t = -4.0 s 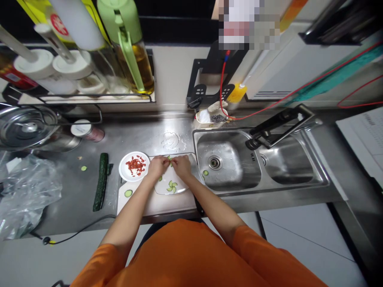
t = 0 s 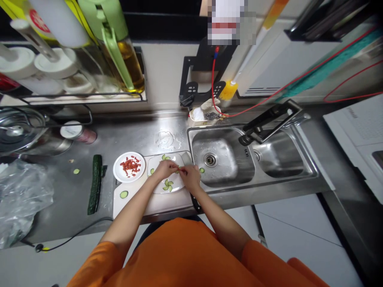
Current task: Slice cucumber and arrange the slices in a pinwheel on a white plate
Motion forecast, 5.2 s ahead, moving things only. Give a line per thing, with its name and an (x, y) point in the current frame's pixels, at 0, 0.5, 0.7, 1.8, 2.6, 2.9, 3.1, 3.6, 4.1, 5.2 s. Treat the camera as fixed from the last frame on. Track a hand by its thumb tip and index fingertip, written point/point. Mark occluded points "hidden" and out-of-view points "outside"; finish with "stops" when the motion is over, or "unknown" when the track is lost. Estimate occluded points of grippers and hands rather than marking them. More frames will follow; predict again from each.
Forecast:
left hand: (177, 168)/(178, 169) (177, 168)/(178, 167) (177, 169)/(179, 168) (178, 170)/(179, 169) (156, 176)/(158, 176) (135, 180)/(136, 178) (129, 178)/(125, 173) (130, 180)/(125, 176) (121, 182)/(120, 178) (123, 170)/(125, 168)
right hand: (181, 170)/(180, 170) (182, 170)/(180, 171) (181, 171)/(181, 171) (182, 171)/(181, 171) (192, 171)/(190, 173) (191, 171)/(189, 173) (189, 171)/(186, 173) (190, 170)/(187, 172) (181, 172)/(181, 174) (185, 173)/(183, 175)

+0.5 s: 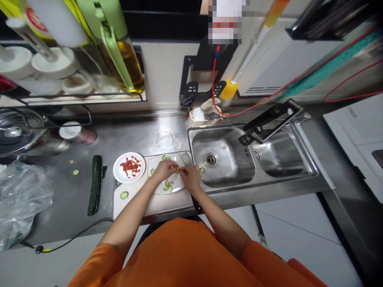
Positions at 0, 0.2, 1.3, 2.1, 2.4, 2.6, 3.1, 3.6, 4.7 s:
left hand: (177, 168)/(178, 168) (177, 170)/(179, 169) (178, 170)/(180, 169) (157, 176)/(158, 176) (135, 181)/(137, 179) (129, 179)/(125, 174) (130, 181)/(125, 176) (121, 183)/(120, 179) (123, 171)/(125, 168)
right hand: (182, 170)/(181, 171) (182, 171)/(181, 171) (182, 172)/(182, 172) (192, 171)/(191, 173) (192, 171)/(189, 173) (189, 171)/(187, 174) (190, 170)/(188, 172) (182, 172)/(181, 174) (185, 173)/(184, 175)

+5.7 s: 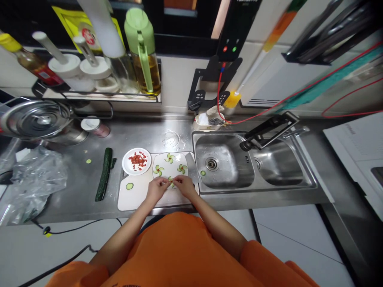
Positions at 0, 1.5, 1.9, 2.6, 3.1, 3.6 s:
left hand: (169, 181)/(168, 183) (170, 181)/(169, 184) (169, 181)/(170, 184) (158, 181)/(159, 182) (156, 181)/(153, 178) (156, 182)/(156, 178)
right hand: (174, 180)/(172, 182) (174, 182)/(174, 184) (174, 182)/(173, 184) (185, 180)/(182, 181) (190, 178)/(188, 174) (190, 177)/(187, 174)

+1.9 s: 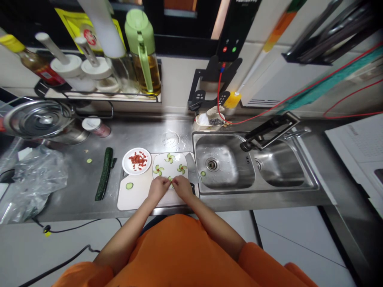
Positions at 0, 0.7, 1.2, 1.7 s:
left hand: (169, 181)/(169, 184) (158, 181)/(158, 182) (155, 181)/(153, 178) (156, 182)/(156, 178)
right hand: (174, 182)/(173, 184) (185, 180)/(182, 181) (190, 178)/(188, 174) (190, 177)/(187, 174)

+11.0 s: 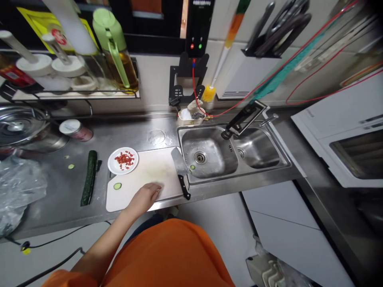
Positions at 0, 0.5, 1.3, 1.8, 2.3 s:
empty white square plate: hidden hidden (174, 144) (157, 133) (157, 134)
left hand: (157, 191)/(161, 190) (155, 191)/(159, 189) (143, 187)/(148, 186) (137, 187)/(142, 187) (138, 186)/(144, 185)

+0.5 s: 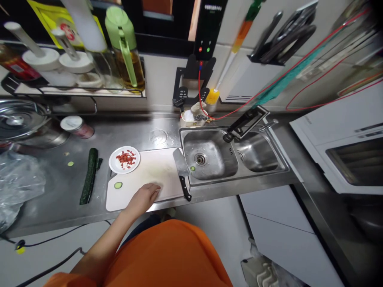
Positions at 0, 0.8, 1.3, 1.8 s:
empty white square plate: hidden (177, 144) (160, 133) (160, 134)
left hand: (157, 192)/(161, 189) (145, 187)/(149, 186) (139, 187)/(144, 187) (140, 186)/(145, 185)

